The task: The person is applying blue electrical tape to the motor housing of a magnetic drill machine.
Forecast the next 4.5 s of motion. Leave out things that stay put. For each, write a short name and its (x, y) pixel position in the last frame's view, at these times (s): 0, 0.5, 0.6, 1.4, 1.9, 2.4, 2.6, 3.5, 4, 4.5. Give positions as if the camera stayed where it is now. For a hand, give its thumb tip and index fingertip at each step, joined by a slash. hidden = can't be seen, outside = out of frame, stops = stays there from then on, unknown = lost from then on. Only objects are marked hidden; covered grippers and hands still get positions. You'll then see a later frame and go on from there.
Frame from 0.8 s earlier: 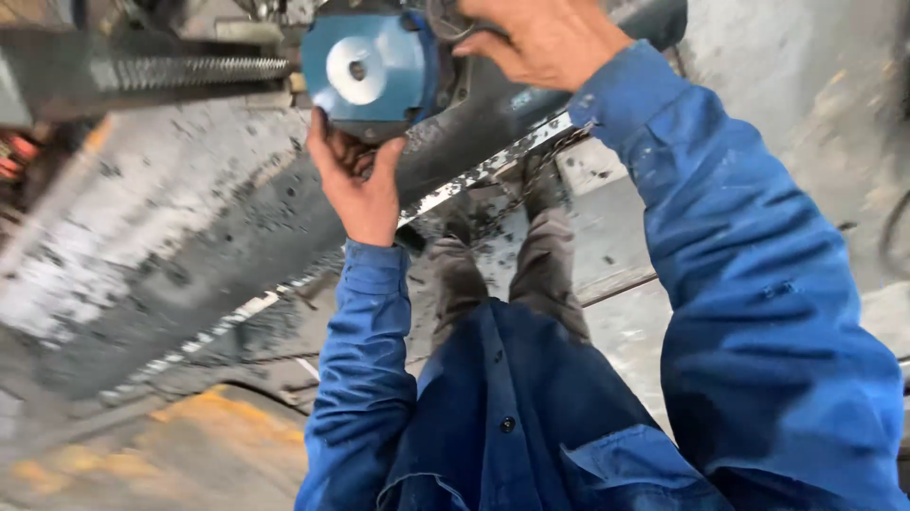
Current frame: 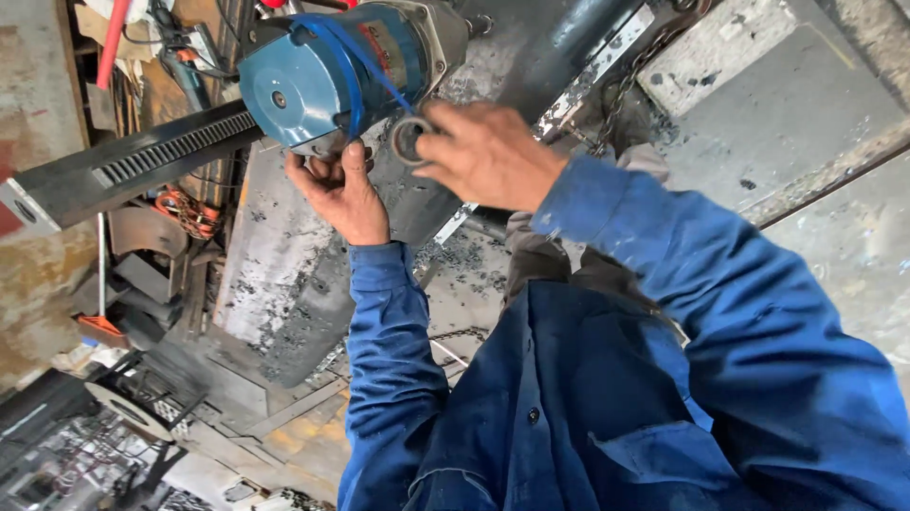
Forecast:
roll of blue electrical tape: (411, 139) (366, 163) (361, 162) (325, 158) (315, 142) (290, 151) (284, 153) (257, 126) (272, 99) (273, 67)
left hand: (353, 146)/(295, 137) (335, 164)/(319, 147) (341, 167)/(327, 148) (327, 159)/(329, 147) (309, 151)/(306, 148) (292, 144)/(299, 152) (291, 151)/(296, 158) (326, 159)/(298, 148) (301, 146)/(310, 134) (302, 140)/(316, 140)
right hand: (419, 177)/(432, 151) (382, 197)/(372, 176) (376, 197)/(365, 176) (356, 206)/(318, 175) (312, 176)/(276, 178) (274, 146)/(259, 140) (273, 149)/(260, 150) (244, 105)/(232, 118) (257, 74)/(247, 88) (254, 37)/(245, 59)

